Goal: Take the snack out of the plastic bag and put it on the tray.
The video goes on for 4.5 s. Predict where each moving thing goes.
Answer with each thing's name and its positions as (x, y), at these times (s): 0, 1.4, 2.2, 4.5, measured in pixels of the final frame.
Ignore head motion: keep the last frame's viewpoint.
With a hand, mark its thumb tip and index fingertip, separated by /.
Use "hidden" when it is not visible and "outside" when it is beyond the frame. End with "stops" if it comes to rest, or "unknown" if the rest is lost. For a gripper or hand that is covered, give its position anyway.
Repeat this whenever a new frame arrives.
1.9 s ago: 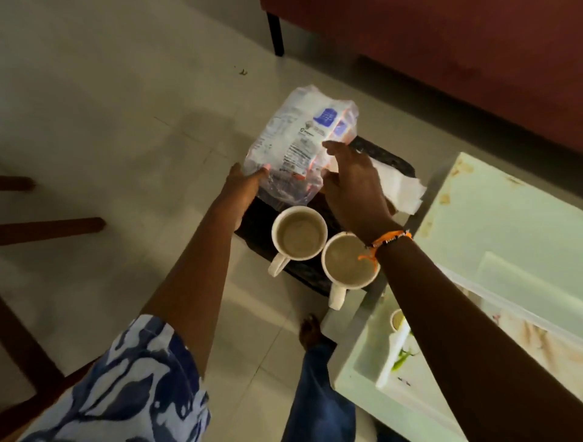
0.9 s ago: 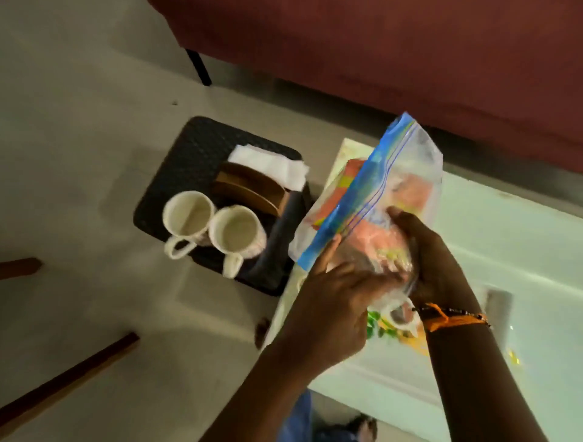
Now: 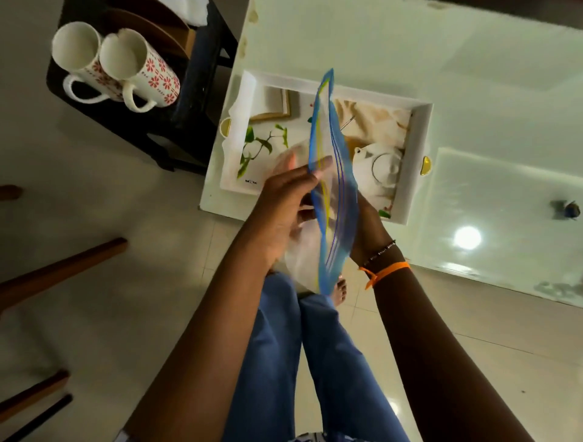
clear zip bag with blue seal: (321, 196) (346, 214) (375, 218) (247, 207)
orange Kurkure snack packet: hidden hidden outside (392, 197)
left hand: (324, 172)/(334, 160) (294, 195)/(287, 163) (385, 207)/(391, 176) (261, 202)/(263, 156)
right hand: (335, 185)/(314, 183) (308, 179)/(309, 173) outside (260, 199)/(248, 190)

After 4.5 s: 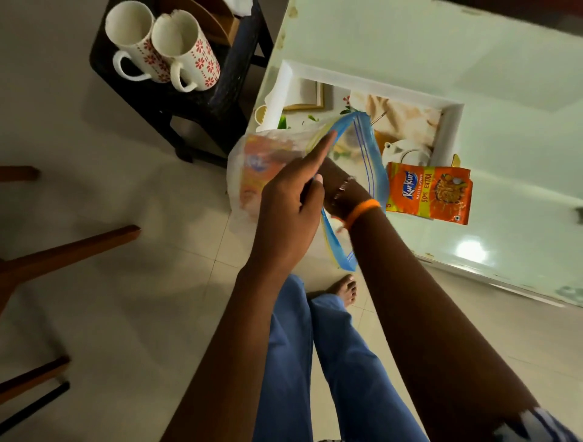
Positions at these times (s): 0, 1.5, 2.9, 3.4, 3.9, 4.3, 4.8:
clear zip bag with blue seal: (301, 178) (342, 156) (316, 142) (315, 138) (317, 123) (291, 136) (264, 154)
orange Kurkure snack packet: hidden hidden (436, 99) (391, 99) (381, 101) stops
orange Kurkure snack packet: hidden hidden (285, 174) (286, 163) (279, 151) (289, 178) (271, 181)
left hand: (316, 172)/(323, 127) (377, 165)/(385, 120) (349, 155)/(356, 106) (355, 165)/(363, 109) (344, 149)/(346, 98) (280, 166)/(280, 119) (274, 186)/(274, 135)
right hand: (304, 176)/(291, 168) (478, 163)/(483, 145) (468, 101)/(476, 86) (390, 86)/(414, 81) (405, 94)/(411, 80) (299, 161)/(285, 157) (277, 169)/(273, 170)

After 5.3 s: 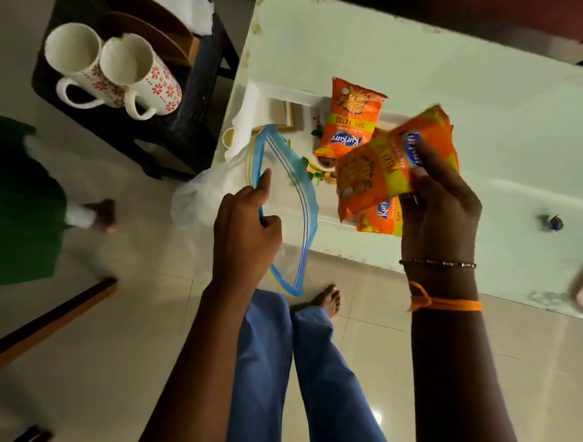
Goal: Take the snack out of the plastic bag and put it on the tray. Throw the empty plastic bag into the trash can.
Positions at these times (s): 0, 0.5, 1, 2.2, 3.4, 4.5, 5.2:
clear zip bag with blue seal: (251, 196) (252, 203) (248, 203) (369, 243) (562, 308) outside outside
orange Kurkure snack packet: (394, 164) (338, 200) (336, 192) (334, 200) stops
left hand: (265, 212)/(264, 162) (270, 214)/(270, 166) (274, 215)/(271, 169) (322, 203)/(325, 202) (556, 303)/(573, 289) outside outside
right hand: (409, 170)/(412, 143) (314, 250)/(310, 232) (336, 221)/(326, 189) (430, 247)/(458, 232) outside outside outside

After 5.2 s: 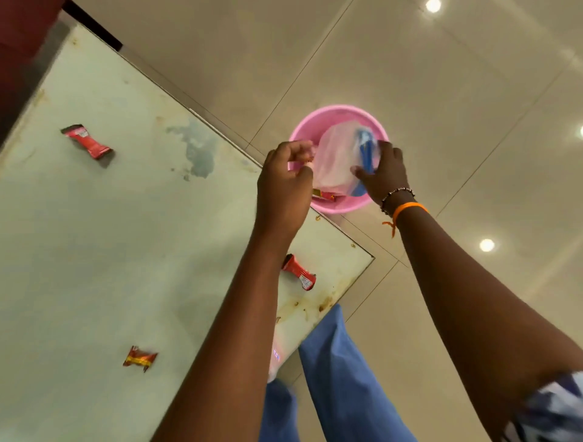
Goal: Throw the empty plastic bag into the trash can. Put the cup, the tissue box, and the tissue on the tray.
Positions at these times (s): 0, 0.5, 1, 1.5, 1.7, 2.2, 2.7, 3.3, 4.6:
clear zip bag with blue seal: (344, 159) (325, 193) (325, 193) hidden hidden hidden hidden hidden hidden
left hand: (304, 168)/(312, 144) (282, 194)/(288, 171) outside outside outside outside outside outside outside
right hand: (357, 168)/(374, 145) (315, 164)/(301, 166) outside outside outside outside outside outside outside

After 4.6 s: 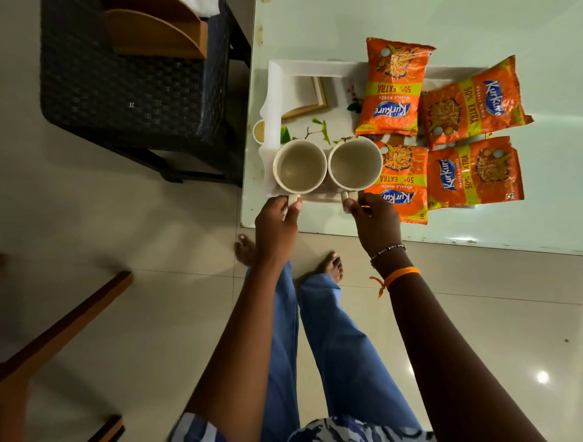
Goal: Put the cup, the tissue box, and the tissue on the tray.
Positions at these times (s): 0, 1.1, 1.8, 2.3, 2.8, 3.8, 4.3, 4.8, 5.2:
wooden tissue holder: (157, 32) (149, 29) (280, 97) (316, 125) (316, 131) stops
white folded tissues: (202, 7) (202, 7) (202, 7) (202, 7) (202, 7) (225, 31) (319, 112) (334, 116) (334, 116)
left hand: (299, 198)/(297, 205) (114, 51)/(105, 36) (228, 93)/(240, 85) (280, 128)/(291, 122) (241, 107)/(251, 99) (167, 17)/(178, 31) (282, 122)/(283, 102) (300, 97)/(310, 83) (378, 84)/(390, 60)
right hand: (348, 198)/(352, 203) (151, 23)/outside (305, 100)/(310, 64) (343, 131)/(345, 100) (306, 95)/(314, 75) (251, 25)/outside (353, 111)/(356, 98) (397, 129)/(395, 110) (407, 133)/(408, 98)

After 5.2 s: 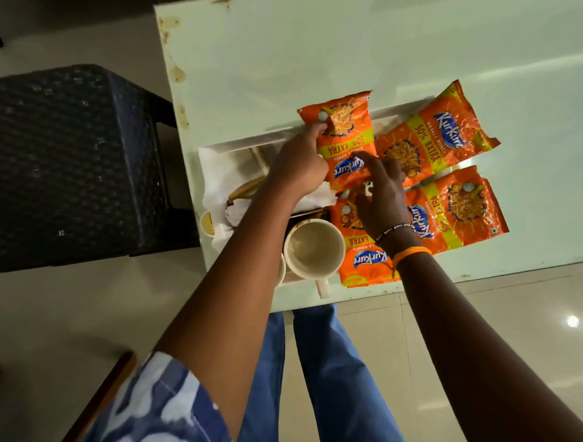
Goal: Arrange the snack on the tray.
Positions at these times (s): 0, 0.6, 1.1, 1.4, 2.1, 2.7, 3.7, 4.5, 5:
orange Kurkure snack packet: (453, 211) (453, 211) (453, 211) (453, 211) (446, 201) (455, 196) stops
orange Kurkure snack packet: (433, 139) (449, 132) (438, 130) (446, 131) (462, 138) stops
orange Kurkure snack packet: (342, 139) (349, 135) (356, 129) (366, 130) (373, 142) stops
orange Kurkure snack packet: (363, 244) (363, 244) (363, 244) (363, 244) (360, 220) (377, 217) stops
white printed serving tray: (332, 191) (332, 191) (332, 191) (332, 191) (332, 191) (332, 191) (360, 182) (486, 81) (493, 81)
left hand: (320, 152)/(327, 121) (335, 159)/(327, 98) (346, 175)/(380, 126) (365, 179)/(389, 127) (390, 247)/(404, 204) (326, 320)/(339, 317) (278, 276)/(263, 253) (391, 175)/(369, 156) (422, 232)/(424, 220)
right hand: (366, 188)/(357, 152) (375, 157)/(387, 100) (399, 156)/(403, 124) (406, 164)/(416, 130) (402, 224)/(413, 196) (453, 267)/(470, 251) (457, 242)/(474, 224) (572, 151)/outside outside

